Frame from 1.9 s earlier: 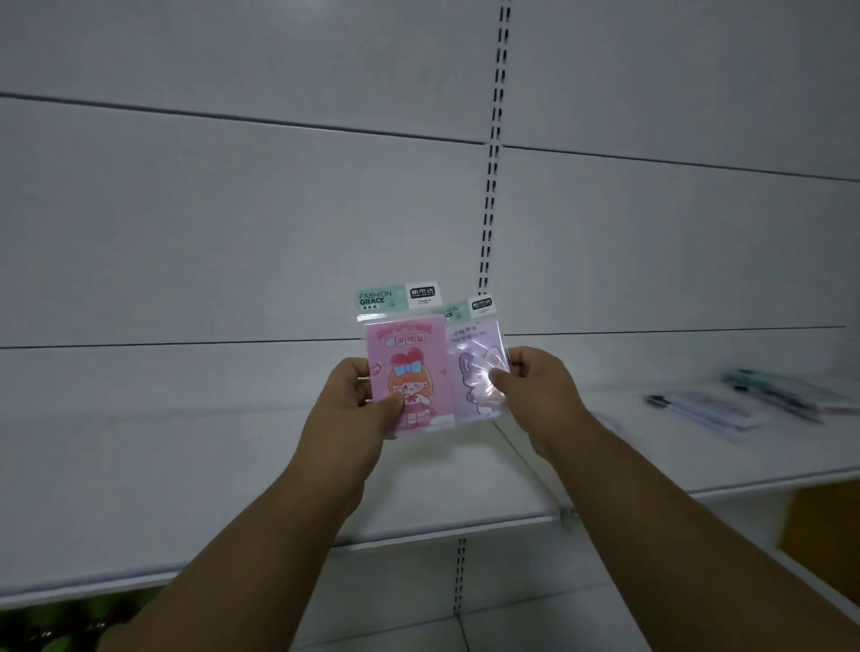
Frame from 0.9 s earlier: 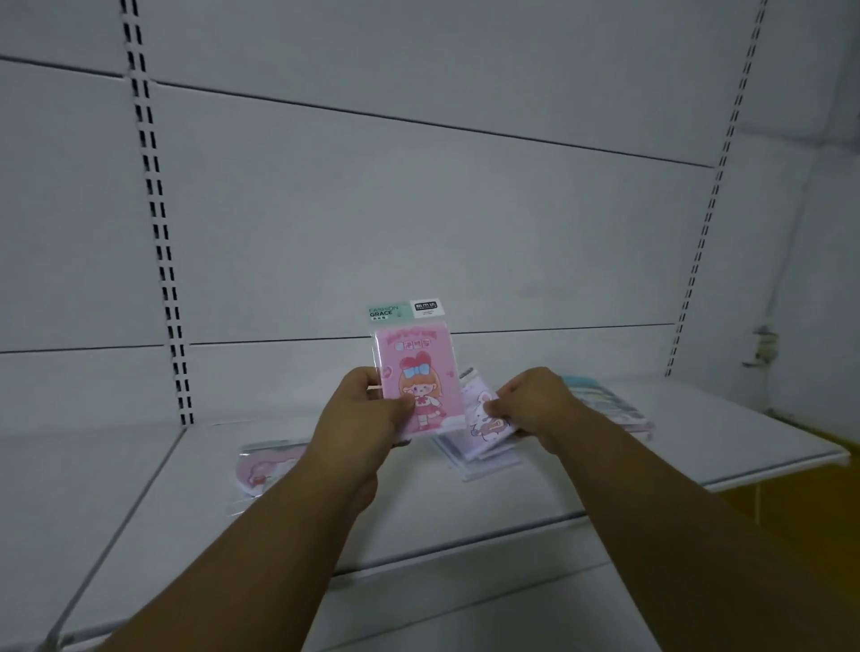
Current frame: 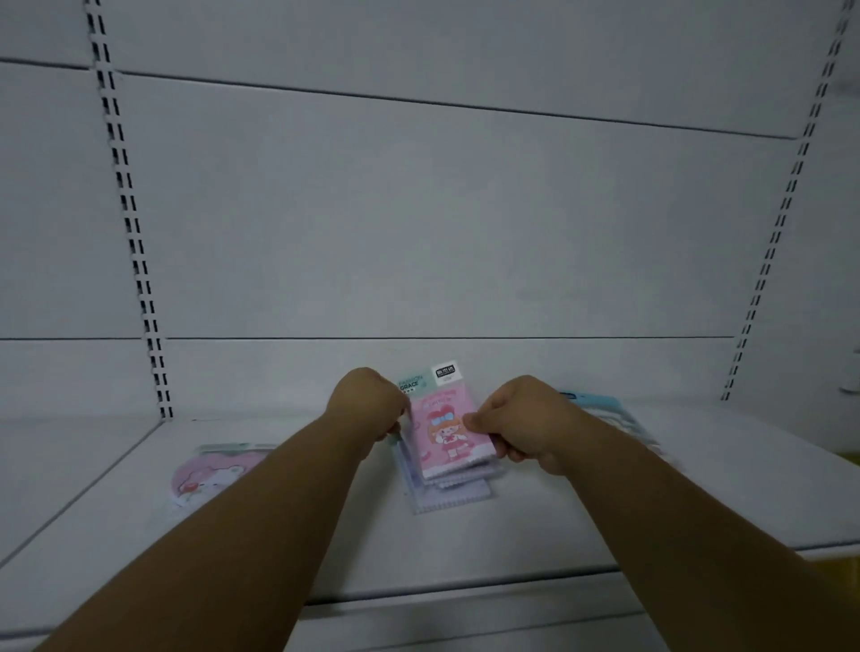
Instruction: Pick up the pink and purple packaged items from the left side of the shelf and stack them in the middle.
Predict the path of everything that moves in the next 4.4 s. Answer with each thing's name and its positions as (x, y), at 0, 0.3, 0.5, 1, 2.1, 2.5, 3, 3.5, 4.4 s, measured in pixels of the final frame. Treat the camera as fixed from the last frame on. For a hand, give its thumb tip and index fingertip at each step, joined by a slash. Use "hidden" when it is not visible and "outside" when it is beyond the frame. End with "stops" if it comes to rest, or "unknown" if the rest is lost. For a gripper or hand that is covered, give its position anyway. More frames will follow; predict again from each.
pink packet with cartoon girl: (445, 423) (446, 444) (443, 447) (436, 446) (428, 427) (428, 428) (424, 431) (419, 445) (413, 451)
small pile of lilac packets: (449, 495) (449, 495) (449, 495) (445, 492) hidden hidden hidden (424, 488) (423, 494)
left hand: (403, 402)/(401, 407) (406, 417)/(396, 416) (402, 415)/(388, 421) (413, 443)/(404, 432) (410, 460)/(420, 426) (404, 471)/(417, 437) (398, 466)/(375, 417) (380, 454)/(380, 482) (387, 489)/(371, 497)
right hand: (465, 419)/(480, 437) (450, 419)/(471, 412) (440, 399)/(456, 388) (441, 431)/(464, 439) (437, 440)/(428, 423) (435, 456)/(437, 431) (443, 440)/(439, 441) (436, 433)/(455, 469) (449, 492)/(465, 494)

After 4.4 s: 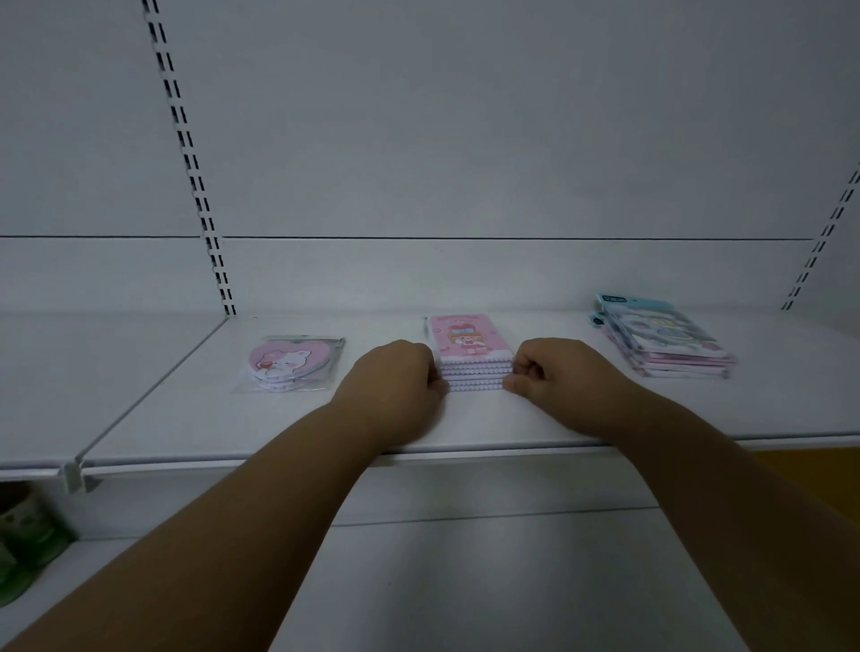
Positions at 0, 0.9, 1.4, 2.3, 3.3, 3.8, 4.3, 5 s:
left hand: (443, 371)/(427, 379) (441, 357)/(426, 375) (444, 349)/(425, 374) (441, 321)/(429, 346) (428, 367)/(422, 376) (435, 368)/(425, 372) (413, 363)/(410, 378) (430, 327)/(427, 354)
right hand: (502, 376)/(516, 379) (508, 365)/(519, 377) (506, 361)/(526, 377) (490, 314)/(505, 344) (498, 366)/(510, 374) (505, 372)/(508, 378) (528, 357)/(529, 372) (494, 314)/(511, 352)

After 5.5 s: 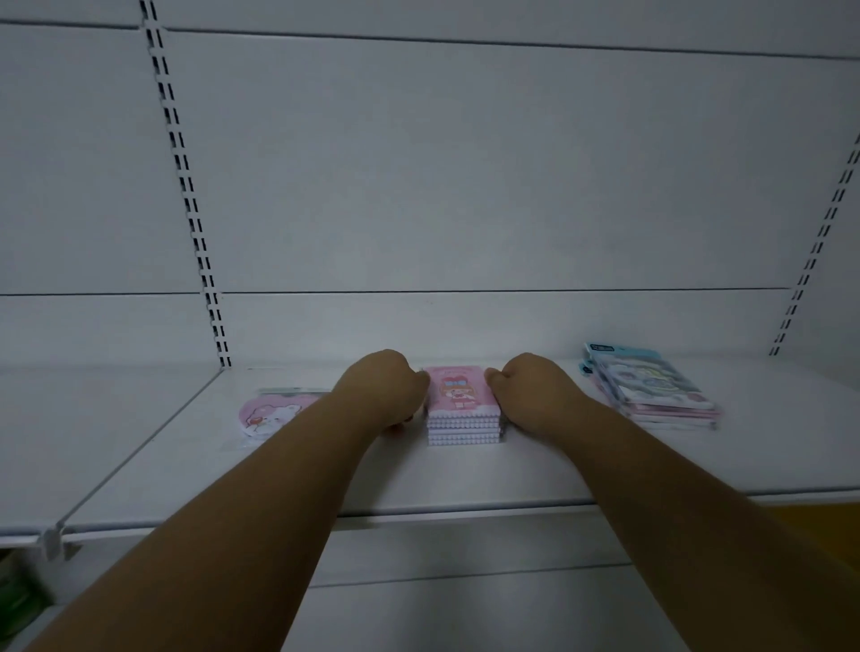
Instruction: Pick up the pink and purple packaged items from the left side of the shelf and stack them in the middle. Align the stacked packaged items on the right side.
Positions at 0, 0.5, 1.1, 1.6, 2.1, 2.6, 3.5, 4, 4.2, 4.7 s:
stack of cartoon packets with teal headers: (652, 386) (652, 386) (652, 386) (652, 386) (652, 386) (652, 386) (658, 385) (652, 349) (657, 356) (655, 360)
left hand: (420, 370)/(409, 406) (434, 391)/(412, 416) (438, 412)/(413, 426) (432, 422)/(411, 432) (430, 403)/(411, 420) (432, 401)/(414, 412) (624, 361)/(602, 365) (634, 367)/(621, 350) (649, 364)/(623, 345) (647, 395)/(618, 372)
right hand: (489, 364)/(509, 400) (498, 387)/(516, 422) (491, 415)/(514, 431) (492, 432)/(508, 439) (489, 412)/(508, 421) (491, 408)/(510, 422) (662, 353)/(679, 363) (653, 350)/(651, 333) (652, 342)/(647, 332) (665, 376)/(651, 348)

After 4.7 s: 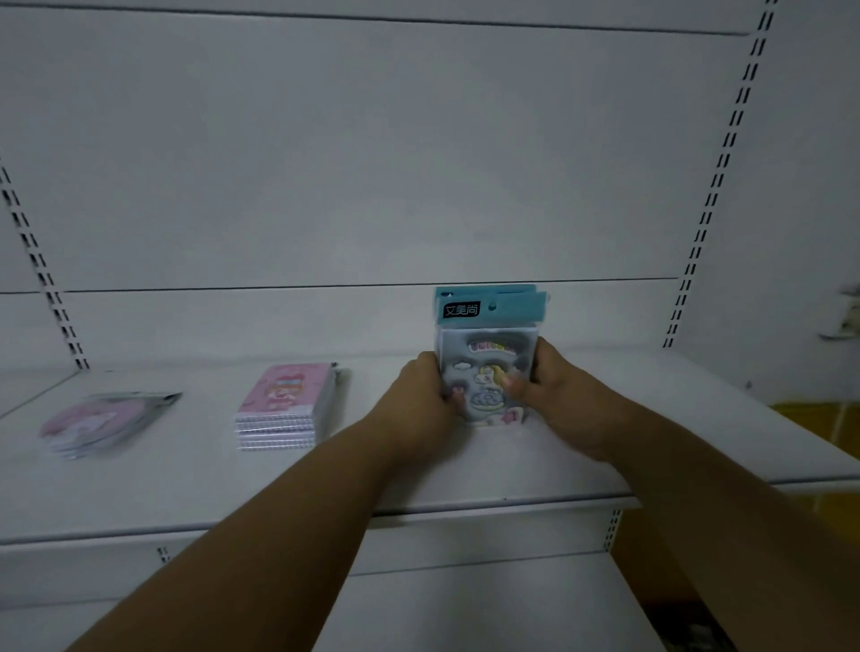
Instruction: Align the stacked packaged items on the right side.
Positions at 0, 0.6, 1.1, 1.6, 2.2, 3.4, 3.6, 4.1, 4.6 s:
stack of cartoon packets with teal headers: (488, 358) (485, 356) (472, 394) stops
left hand: (477, 396)/(463, 370) (459, 398)/(446, 378) (449, 388)/(429, 403) (445, 432)/(414, 434) (432, 416)/(410, 429) (428, 368)/(412, 390) (428, 376)/(415, 390) (424, 371)/(412, 393) (420, 380)/(406, 379)
right hand: (496, 374)/(494, 344) (494, 386)/(499, 371) (481, 383)/(504, 395) (509, 443)/(532, 438) (508, 423)/(527, 427) (498, 360)/(516, 391) (493, 361)/(506, 387) (495, 361)/(506, 391) (508, 378)/(532, 410)

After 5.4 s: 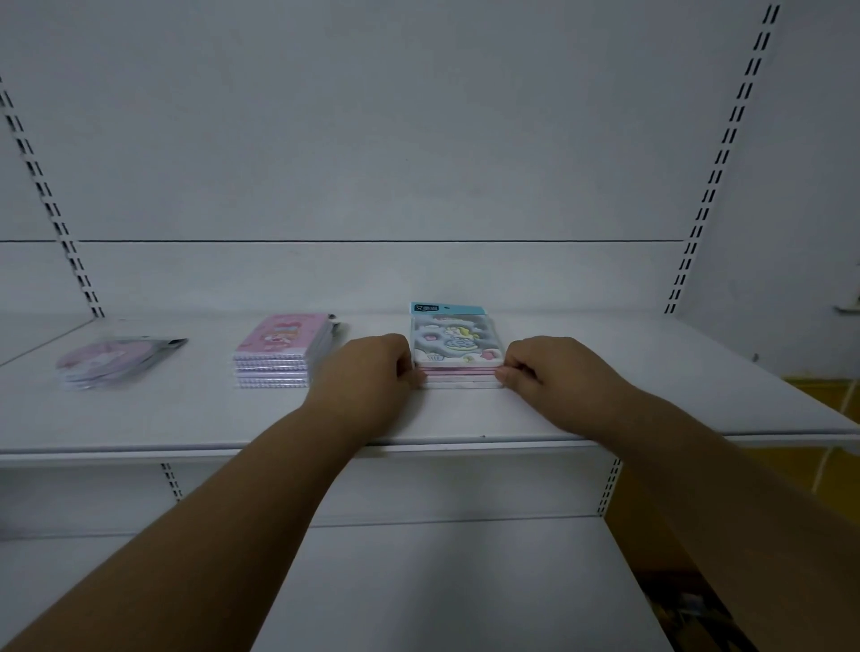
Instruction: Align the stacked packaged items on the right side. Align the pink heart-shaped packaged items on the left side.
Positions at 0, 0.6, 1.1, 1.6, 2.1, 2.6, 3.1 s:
stack of cartoon packets with teal headers: (457, 345) (457, 344) (421, 343) stops
left hand: (421, 363)/(402, 374) (421, 371)/(404, 377) (357, 370)/(348, 359) (48, 377)/(40, 360) (39, 367)/(30, 373) (37, 371)/(25, 376) (35, 377)/(38, 354)
right hand: (495, 366)/(510, 380) (495, 373)/(511, 379) (414, 339)/(428, 328) (96, 359)/(138, 344) (112, 374)/(139, 382) (107, 376)/(134, 389) (93, 380)/(116, 368)

